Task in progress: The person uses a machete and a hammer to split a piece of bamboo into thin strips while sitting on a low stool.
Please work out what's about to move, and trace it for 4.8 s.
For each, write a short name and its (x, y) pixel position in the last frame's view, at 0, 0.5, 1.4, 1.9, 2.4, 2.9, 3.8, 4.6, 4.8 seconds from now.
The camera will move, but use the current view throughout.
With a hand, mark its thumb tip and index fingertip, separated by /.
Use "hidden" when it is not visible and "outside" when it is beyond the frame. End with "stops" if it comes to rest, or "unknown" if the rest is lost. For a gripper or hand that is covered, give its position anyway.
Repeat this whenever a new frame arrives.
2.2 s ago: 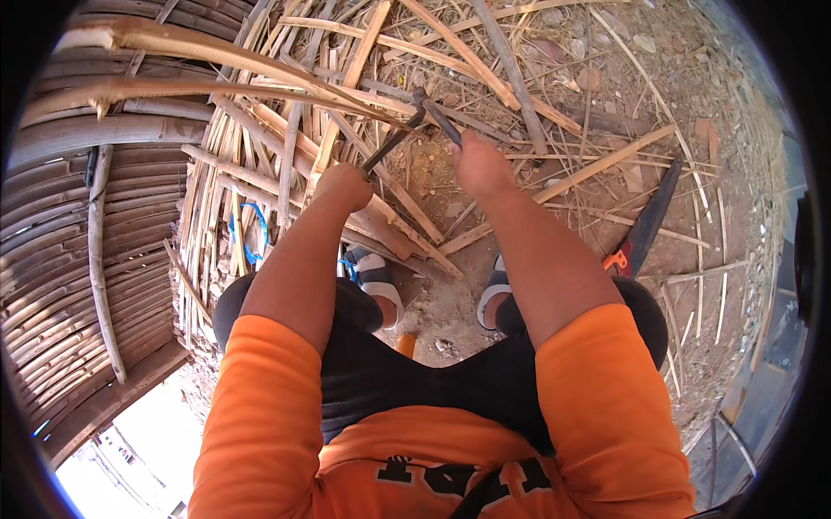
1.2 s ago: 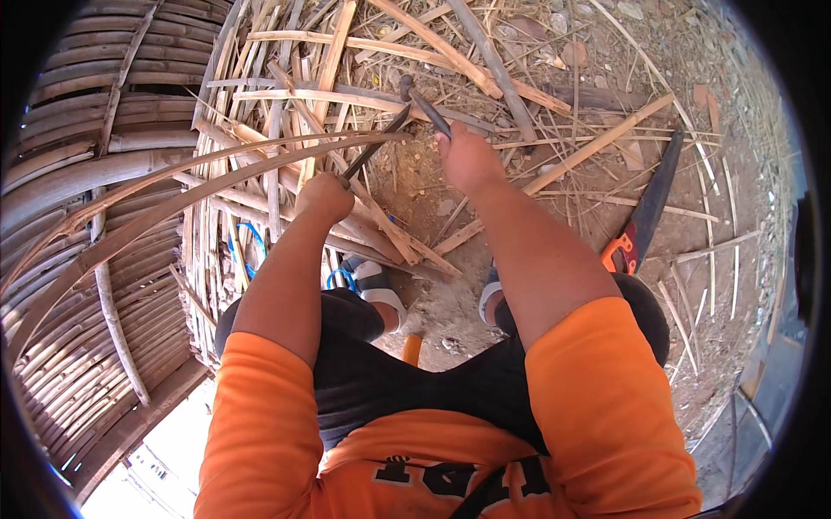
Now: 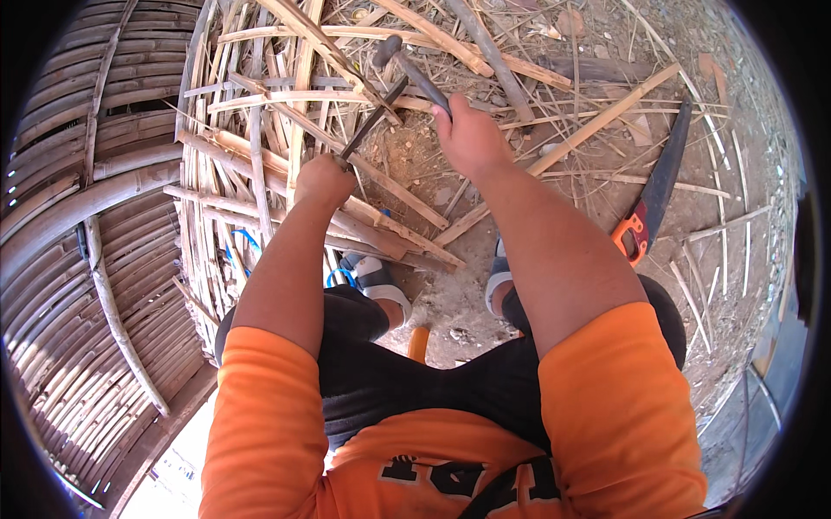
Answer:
machete with wooden handle: (362, 132) (359, 148) (356, 141) (335, 122) (356, 156) (354, 153) (281, 101) (332, 165) (325, 184)
hammer: (418, 79) (413, 110) (419, 97) (417, 70) (395, 105) (387, 96) outside (474, 48) (481, 55)
long bamboo slat: (312, 32) (231, 45) (227, 42) (303, 33) (388, 17) (390, 9) (394, 31) stops
left hand: (342, 175)/(333, 172) (346, 187)/(340, 183) (338, 183)/(327, 177) (331, 167)/(316, 166) (355, 190)/(346, 191) (354, 196)/(338, 195) (302, 156)/(286, 170) (329, 203)/(314, 202) (322, 216)/(300, 226)
right hand: (438, 110)/(455, 119) (432, 130)/(450, 134) (437, 123)/(450, 128) (437, 104)/(453, 112) (424, 133)/(443, 130) (411, 124)/(439, 128) (562, 49)/(587, 74) (517, 73)/(553, 89) (519, 91)/(554, 94)

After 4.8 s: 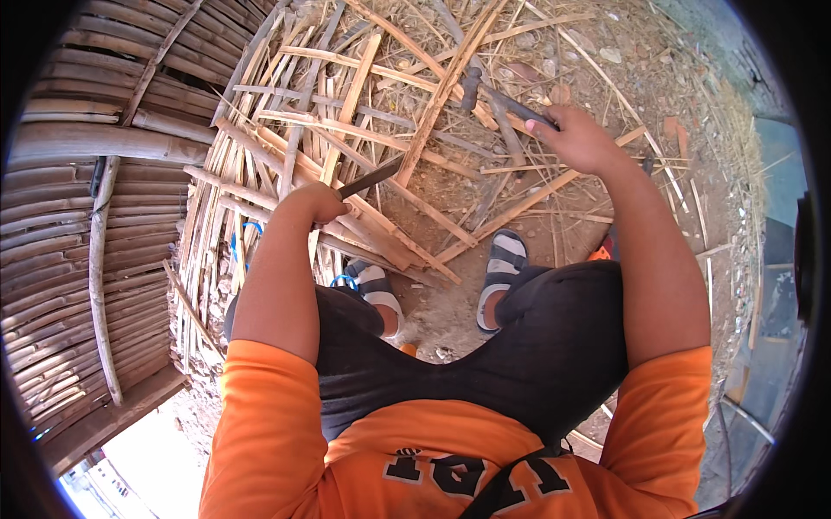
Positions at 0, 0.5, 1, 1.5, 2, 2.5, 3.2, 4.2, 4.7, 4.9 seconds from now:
machete with wooden handle: (360, 184) (224, 110) (184, 115) (141, 133) (89, 136) hidden hidden (41, 276) (18, 256) hidden
hammer: (506, 103) (404, 132) (387, 141) (355, 113) hidden hidden hidden hidden hidden hidden
long bamboo slat: (447, 84) (447, 84) (450, 59) (412, 50) outside hidden hidden (322, 13) outside outside
left hand: (352, 210)/(327, 218) (234, 136)/(221, 158) (203, 138)/(206, 162) (166, 150)/(176, 172) (119, 166)/(140, 182) (43, 183)/(82, 190) unknown
right hand: (529, 127)/(549, 135) (445, 157)/(441, 147) (425, 151)/(419, 149) (396, 103)/(389, 100) outside unknown

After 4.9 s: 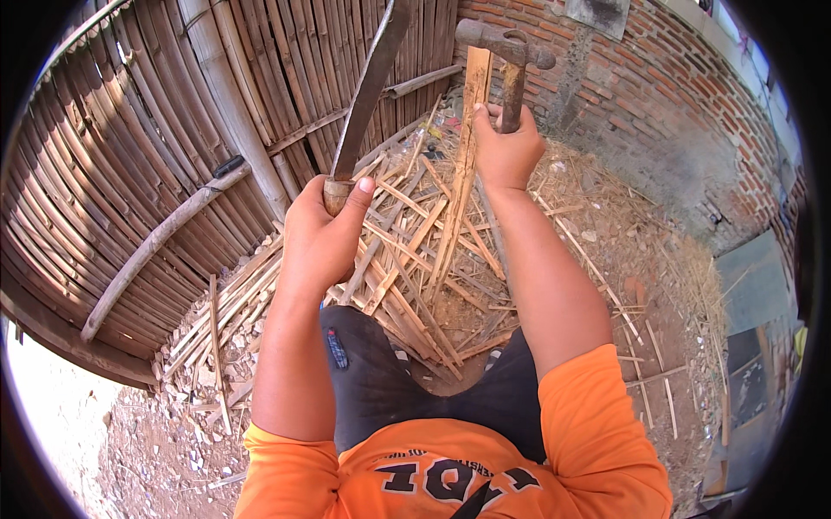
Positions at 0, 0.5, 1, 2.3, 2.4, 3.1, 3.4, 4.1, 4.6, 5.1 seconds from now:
machete with wooden handle: (357, 123) (408, 105) (418, 98) (384, 86) (383, 82) (382, 89) (384, 95) (376, 100) (400, 119) (385, 120)
hammer: (513, 86) (515, 129) (498, 130) (566, 20) outside (500, 21) (507, 31) (508, 30) outside outside
long bamboo slat: (466, 162) (456, 175) (448, 181) (436, 178) (435, 177) (437, 188) (439, 193) (434, 198) (448, 204) (440, 203)
left hand: (369, 181)/(349, 202) (409, 161)/(379, 175) (415, 152)/(371, 169) (378, 138)/(330, 157) (375, 133)/(322, 150) (377, 136)/(316, 164) (382, 142)/(322, 178) (373, 146)/(316, 177) (394, 168)/(335, 197) (380, 172)/(332, 191)
right hand: (481, 109)/(491, 117) (465, 135)/(478, 141) (454, 140)/(468, 145) (575, 71)/(580, 89) (604, 34)/(610, 43) (535, 43)/(544, 35) (544, 57)/(561, 51) (545, 52)/(559, 46) (569, 25)/(577, 16) (572, 42)/(578, 37)

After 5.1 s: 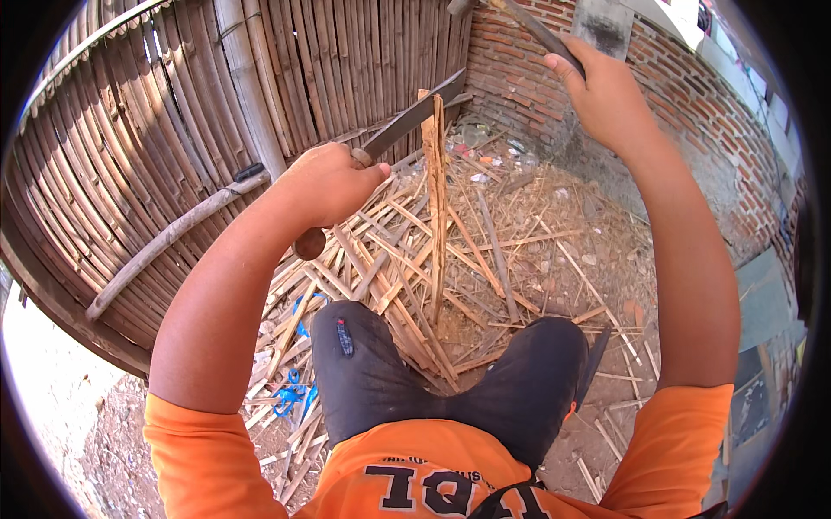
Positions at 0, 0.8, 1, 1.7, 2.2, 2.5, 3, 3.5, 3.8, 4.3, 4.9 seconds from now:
machete with wooden handle: (395, 130) (403, 148) (399, 153) (406, 173) (409, 182) (405, 185) (407, 191) (406, 203) (409, 206) (417, 214) (409, 213)
hammer: (530, 22) (519, 50) (502, 88) (503, 110) (505, 86) (512, 102) (516, 92) (492, 159) (496, 160) (497, 179) (553, 200)
long bamboo slat: (438, 201) (441, 202) (433, 199) (437, 206) (439, 209) (435, 209) (435, 214) (433, 213) (436, 211) (445, 218) (437, 207)
left hand: (389, 171)/(346, 187) (397, 191)/(349, 203) (394, 197)/(346, 206) (399, 214)/(352, 220) (401, 223)/(360, 231) (394, 225)/(352, 232) (395, 231)/(351, 236) (394, 242)/(353, 247) (397, 245)/(359, 247) (403, 248)/(367, 249) (396, 249)/(367, 251)
right hand: (546, 63)/(555, 60) (537, 89)/(543, 80) (531, 104)/(539, 93) (526, 132)/(533, 120) (530, 110)/(534, 101) (533, 126)/(539, 113) (528, 126)/(535, 116) (512, 186)/(520, 173) (513, 180)/(517, 165) (515, 201)/(521, 188) (559, 232)/(565, 226)

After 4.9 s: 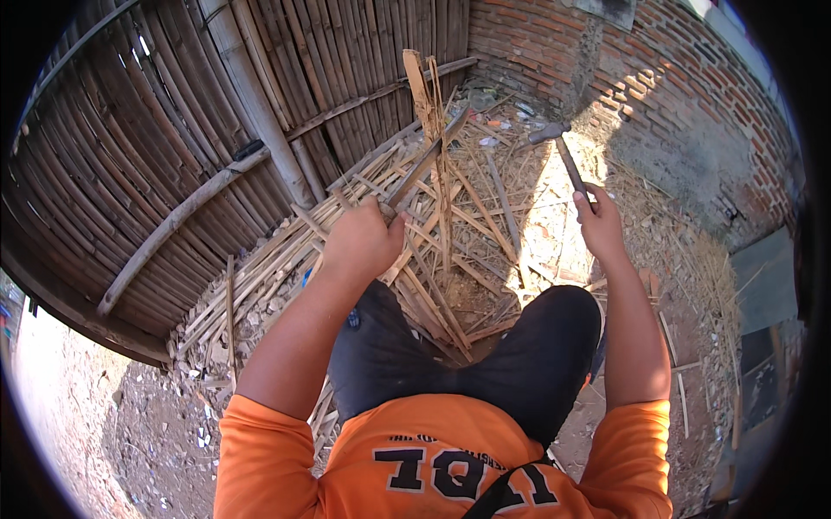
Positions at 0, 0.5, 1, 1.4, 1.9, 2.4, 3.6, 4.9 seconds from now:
machete with wooden handle: (413, 176) (402, 170) (410, 161) (424, 163) (463, 162) (464, 165) (455, 105) (500, 153)
long bamboo slat: (443, 169) (450, 156) (444, 147) (458, 141) (495, 137) (522, 154) (588, 109) (580, 161)
thin split bamboo strip: hidden (422, 180) (419, 168) (430, 174) (441, 161) (444, 164) (429, 172) (457, 180)
left hand: (400, 215)/(371, 219) (402, 219)/(380, 225) (418, 215)/(403, 225) (434, 213)/(417, 225) (472, 219)/(451, 225) (471, 220)/(453, 232) (403, 163)/(407, 139) (453, 195)/(438, 199)
right hand: (575, 194)/(581, 188) (578, 336)/(581, 336) (541, 397)/(547, 398) (564, 380)/(576, 380) (534, 210)/(548, 178) (563, 188)/(561, 184) (640, 140)/(638, 122) (604, 193)/(609, 183)

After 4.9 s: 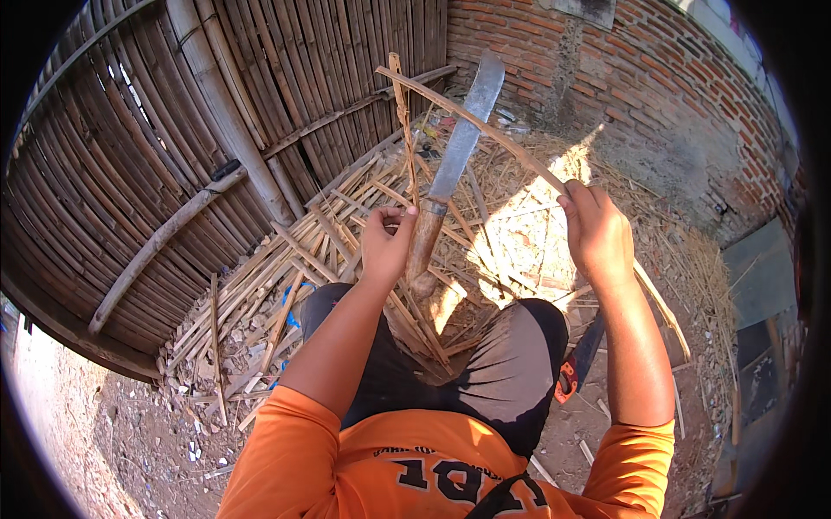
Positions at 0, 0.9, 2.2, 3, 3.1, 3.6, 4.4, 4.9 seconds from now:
machete with wooden handle: (452, 166) (580, 139) (501, 210) (417, 216) (406, 218) (365, 216) (384, 191) (395, 198)
long bamboo slat: (539, 169) (625, 161) (568, 225) (487, 216) (485, 221) (457, 223) (455, 200) (455, 202)
thin split bamboo strip: (414, 195) (480, 162) (384, 227) (371, 215) stops
left hand: (411, 211)/(399, 214) (474, 178)/(467, 189) (397, 223)/(367, 222) (408, 248)/(391, 252) (388, 246)/(373, 245) (325, 234)/(323, 226) (378, 240)/(369, 235) (411, 250)/(401, 247)
right hand: (566, 201)/(572, 189) (642, 196)/(642, 193) (566, 229)/(573, 230) (491, 223)/(497, 218) (490, 227)/(494, 222) (468, 232)/(468, 224) (462, 211)/(466, 203) (462, 214)/(467, 203)

